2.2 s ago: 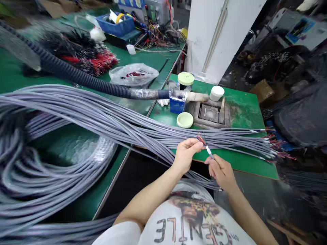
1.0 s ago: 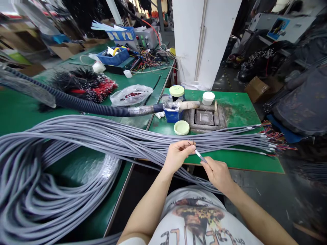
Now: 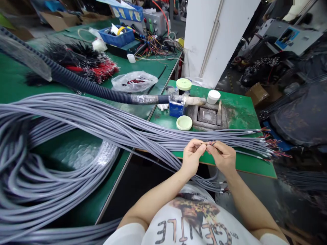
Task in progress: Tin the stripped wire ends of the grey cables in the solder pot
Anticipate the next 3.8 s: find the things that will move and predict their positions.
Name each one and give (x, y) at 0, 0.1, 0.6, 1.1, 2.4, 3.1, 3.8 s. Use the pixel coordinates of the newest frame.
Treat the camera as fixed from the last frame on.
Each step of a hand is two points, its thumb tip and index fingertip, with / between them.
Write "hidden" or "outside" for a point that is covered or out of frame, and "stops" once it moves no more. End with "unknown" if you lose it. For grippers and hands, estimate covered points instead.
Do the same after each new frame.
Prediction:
grey cable with stripped wire ends: (214, 150) (211, 146) (217, 151) (216, 150) (224, 147) (215, 149) (223, 145)
left hand: (205, 146)/(204, 146) (202, 143)/(201, 143) (188, 143)/(189, 137) (189, 143)/(191, 140) stops
right hand: (208, 148)/(206, 149) (207, 144)/(205, 148) (190, 121)/(195, 126) (187, 119)/(190, 121) (212, 114)/(213, 116) (188, 117)/(192, 121) (206, 111)/(210, 116)

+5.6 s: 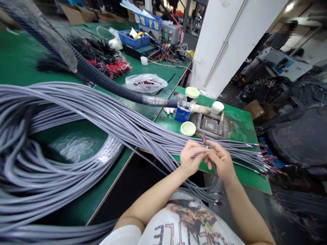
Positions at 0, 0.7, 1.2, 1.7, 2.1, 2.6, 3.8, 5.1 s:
grey cable with stripped wire ends: (216, 174) (214, 178) (211, 184) (208, 179) (209, 181) (206, 180) (204, 181) (225, 145)
left hand: (206, 150)/(205, 149) (216, 164)/(218, 168) (213, 170)/(213, 171) (208, 166)/(207, 166) (209, 170)/(209, 169) (204, 168)/(205, 169) (202, 168)/(202, 170) (173, 143)/(175, 140)
right hand: (208, 152)/(205, 142) (213, 151)/(209, 152) (231, 132)/(229, 134) (217, 138)/(214, 143) (205, 154)/(204, 154) (202, 153)/(204, 154) (201, 152)/(203, 154) (198, 116)/(196, 116)

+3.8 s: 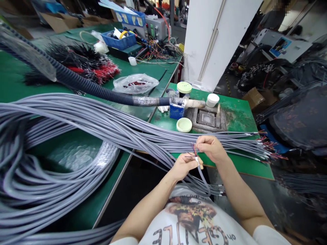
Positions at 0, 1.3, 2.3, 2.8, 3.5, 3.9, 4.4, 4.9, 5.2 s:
grey cable with stripped wire ends: (202, 175) (221, 137) (228, 136) (226, 132) (230, 138) (205, 159) (208, 167) (208, 169) (209, 175)
left hand: (199, 163)/(200, 165) (169, 141)/(170, 138) (168, 141)/(170, 139) (169, 141)/(170, 139) (169, 141)/(170, 139) (201, 152)/(204, 151) (205, 158)/(206, 157) (204, 158)/(205, 161) (212, 160)/(208, 170)
right hand: (197, 146)/(198, 148) (191, 111)/(190, 112) (211, 104)/(209, 104) (217, 107)/(215, 108) (218, 109)/(215, 109) (210, 170)/(202, 168) (214, 176)/(205, 172) (216, 178)/(208, 172) (207, 181)/(205, 179)

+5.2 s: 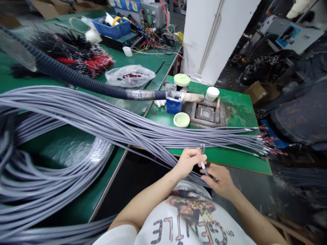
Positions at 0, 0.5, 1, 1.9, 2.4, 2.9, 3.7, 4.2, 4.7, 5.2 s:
grey cable with stripped wire ends: hidden hidden (228, 175) (202, 158) (201, 160) (204, 159) (208, 170) (208, 147) (209, 147) (220, 138)
left hand: (208, 157)/(204, 166) (214, 147)/(213, 144) (211, 177)/(210, 177) (191, 147)/(189, 149) (191, 147)/(191, 148) (193, 145)/(191, 148) (195, 144)/(193, 143) (185, 142)/(187, 138) stops

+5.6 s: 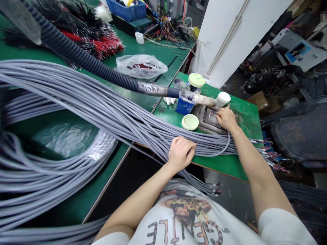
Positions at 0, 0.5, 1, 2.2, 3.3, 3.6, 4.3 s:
grey cable with stripped wire ends: (226, 146) (226, 146) (229, 155) (225, 185) (211, 182) (205, 177) (196, 174)
left hand: (193, 148)/(197, 146) (193, 148)/(197, 147) (193, 148)/(197, 147) (214, 146)/(217, 143) (209, 162)/(208, 159) (201, 155)/(203, 153) (193, 147)/(196, 145)
right hand: (216, 116)/(217, 117) (216, 117)/(217, 118) (223, 117)/(226, 123) (216, 149)/(217, 132) (208, 146)/(209, 150) (207, 146)/(206, 148) (201, 161)/(190, 158)

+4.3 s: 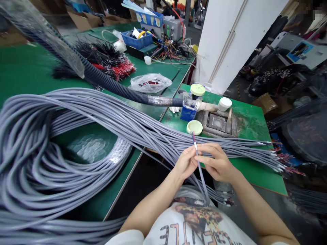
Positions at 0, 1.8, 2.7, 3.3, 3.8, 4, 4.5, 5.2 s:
grey cable with stripped wire ends: (201, 174) (230, 129) (215, 126) (245, 178) (228, 187) (227, 186) (222, 173) (220, 175)
left hand: (197, 149)/(200, 148) (186, 147)/(186, 141) (186, 147)/(186, 139) (205, 157)/(211, 151) (213, 160)/(218, 164) (213, 160)/(218, 164) (221, 165)/(222, 167) (217, 162)/(212, 159)
right hand: (205, 162)/(195, 159) (221, 109)/(220, 111) (227, 111)/(226, 116) (232, 158)/(232, 150) (222, 182)/(223, 176) (223, 181)/(221, 176) (220, 172)/(217, 174) (218, 171)/(216, 174)

